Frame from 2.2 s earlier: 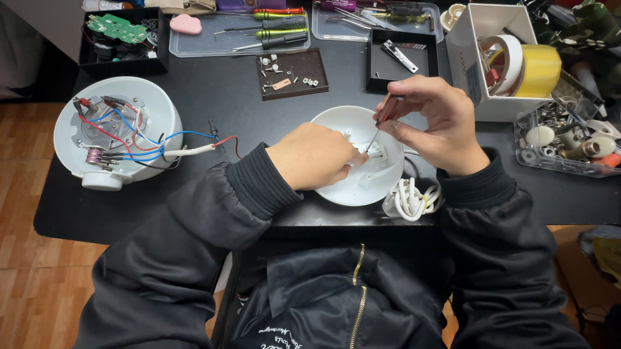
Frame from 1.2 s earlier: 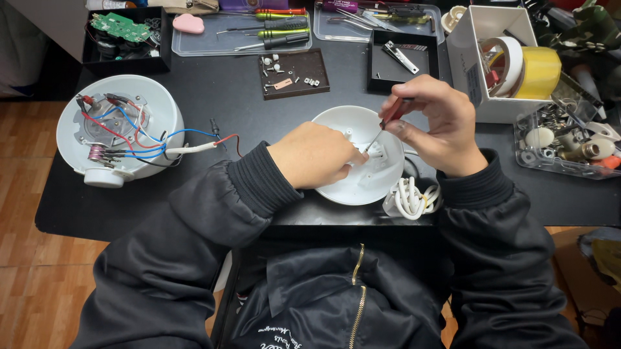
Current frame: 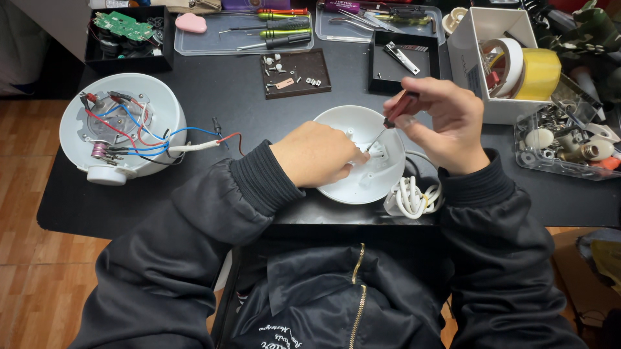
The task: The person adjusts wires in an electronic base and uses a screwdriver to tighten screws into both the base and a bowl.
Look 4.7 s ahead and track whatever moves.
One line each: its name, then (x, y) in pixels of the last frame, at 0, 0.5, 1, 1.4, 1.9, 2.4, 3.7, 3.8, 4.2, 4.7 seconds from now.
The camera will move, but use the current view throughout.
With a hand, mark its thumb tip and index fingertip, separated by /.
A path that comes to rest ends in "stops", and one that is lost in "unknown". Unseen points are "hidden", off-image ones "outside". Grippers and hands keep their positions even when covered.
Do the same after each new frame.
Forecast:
right hand: (394, 117)/(402, 77) (392, 119)/(405, 78) (398, 115)/(404, 80) (403, 112)/(404, 75) (399, 114)/(403, 78) (402, 113)/(402, 74) (399, 118)/(403, 92) (399, 119)/(406, 92) (402, 122)/(407, 96) (402, 121)/(423, 92)

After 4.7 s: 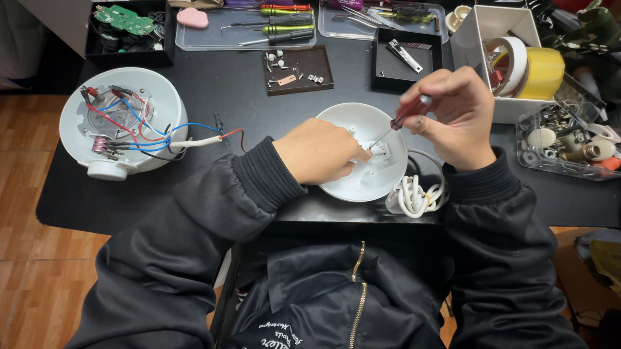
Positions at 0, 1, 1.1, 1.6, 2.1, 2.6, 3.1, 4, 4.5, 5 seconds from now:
red-handled screwdriver: (400, 121) (402, 124) (403, 124) (399, 122) (402, 120) (400, 120) (404, 122) (401, 118) (408, 82) (412, 59)
right hand: (405, 119)/(427, 90) (411, 122)/(417, 95) (409, 123)/(421, 93) (414, 116)/(408, 87) (411, 117)/(414, 89) (411, 111)/(411, 88) (407, 116)/(413, 90) (402, 115)/(412, 80) outside/(436, 1) (388, 75)/(382, 66)

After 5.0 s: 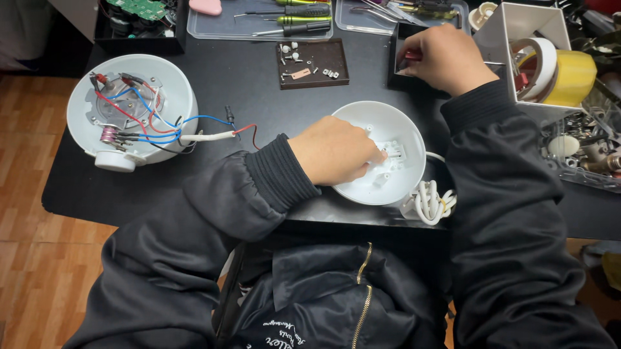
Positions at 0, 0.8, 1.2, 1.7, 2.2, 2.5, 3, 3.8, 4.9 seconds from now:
red-handled screwdriver: (432, 58) (430, 60) (429, 60) (431, 57) (435, 54) (440, 37) (454, 65) (400, 112) (398, 116)
white plastic bowl-shaped cover: (375, 153) (374, 153) (374, 153) (375, 153) (374, 153) (374, 153) (370, 147) (361, 132) (362, 133)
small silver screw: hidden hidden hidden hidden hidden hidden (411, 80) (375, 133) hidden
left hand: (363, 163)/(382, 162) (362, 163)/(381, 164) (362, 164)/(383, 163) (363, 164)/(382, 164) (364, 164)/(382, 165) (364, 162)/(384, 163) (359, 151)/(378, 157) (352, 134)/(369, 137) (355, 134)/(362, 132)
right hand: (404, 74)/(400, 64) (411, 72)/(414, 66) (413, 68)/(413, 65) (416, 68)/(424, 62) (422, 65)/(428, 64) (432, 54)/(424, 49) (417, 85)/(409, 74) (389, 131)/(389, 131) (394, 130)/(389, 122)

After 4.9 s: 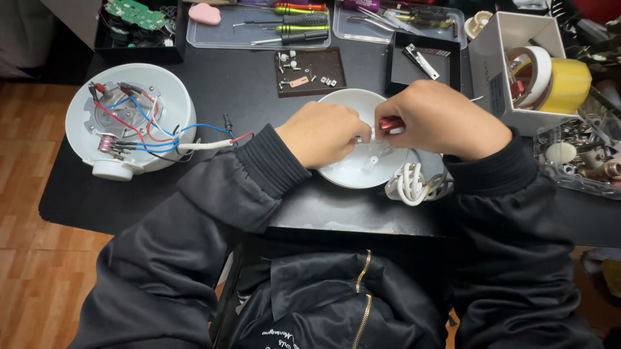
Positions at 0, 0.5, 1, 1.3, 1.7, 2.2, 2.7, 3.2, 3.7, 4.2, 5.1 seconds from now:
red-handled screwdriver: (396, 122) (388, 130) (387, 129) (393, 125) (446, 72) (406, 97) (399, 99) (395, 101) (396, 97) stops
left hand: (353, 139)/(360, 138) (353, 141)/(362, 139) (354, 142)/(360, 137) (353, 142)/(361, 139) (347, 143)/(363, 148) (347, 143)/(362, 148) (347, 143)/(358, 150) (347, 143)/(362, 149) (347, 143)/(356, 151) stops
right hand: (392, 136)/(387, 128) (381, 139)/(381, 136) (379, 145)/(381, 135) (381, 149)/(376, 130) (442, 71)/(427, 45) (389, 104)/(422, 59) (380, 109)/(417, 61) (380, 112)/(413, 64) (383, 96)/(410, 54) stops

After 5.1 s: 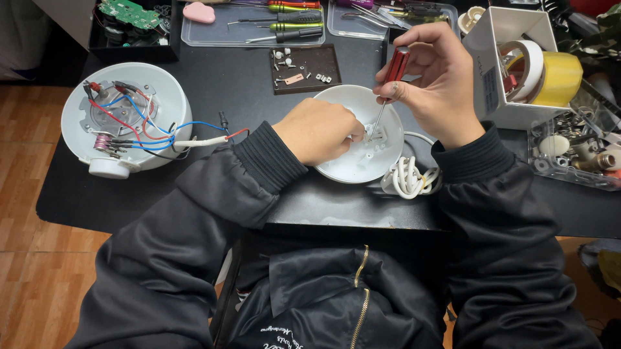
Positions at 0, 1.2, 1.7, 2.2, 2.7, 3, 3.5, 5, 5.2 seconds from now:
red-handled screwdriver: (389, 87) (387, 92) (386, 95) (380, 99) (385, 99) (384, 99) (385, 98) (388, 98) (392, 100)
right hand: (374, 86)/(401, 46) (380, 84)/(401, 47) (381, 94)/(385, 55) (385, 91)/(386, 65) (384, 89)/(387, 67) (383, 92)/(394, 63) (381, 92)/(401, 60) (387, 91)/(398, 63) (382, 100)/(408, 67)

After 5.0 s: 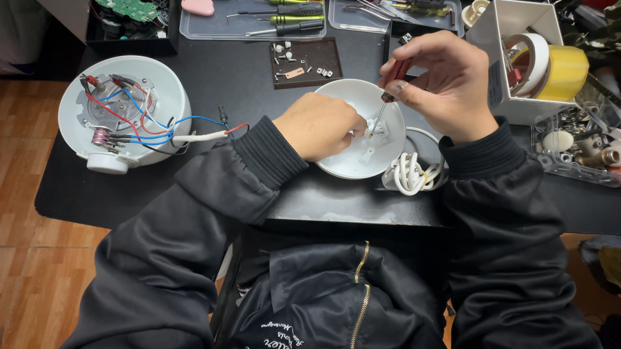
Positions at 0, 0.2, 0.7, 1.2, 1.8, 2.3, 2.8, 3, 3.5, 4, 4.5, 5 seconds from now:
red-handled screwdriver: (390, 93) (394, 94) (406, 96) (399, 97) (396, 97) stops
right hand: (389, 85)/(401, 57) (384, 95)/(411, 60) (402, 82)/(405, 71) (406, 86)/(397, 59) (391, 95)/(398, 61) (393, 86)/(401, 60) (400, 83)/(394, 54) (390, 95)/(396, 56) (391, 93)/(394, 63) (411, 80)/(390, 59) (389, 96)/(395, 66) (389, 97)/(402, 68)

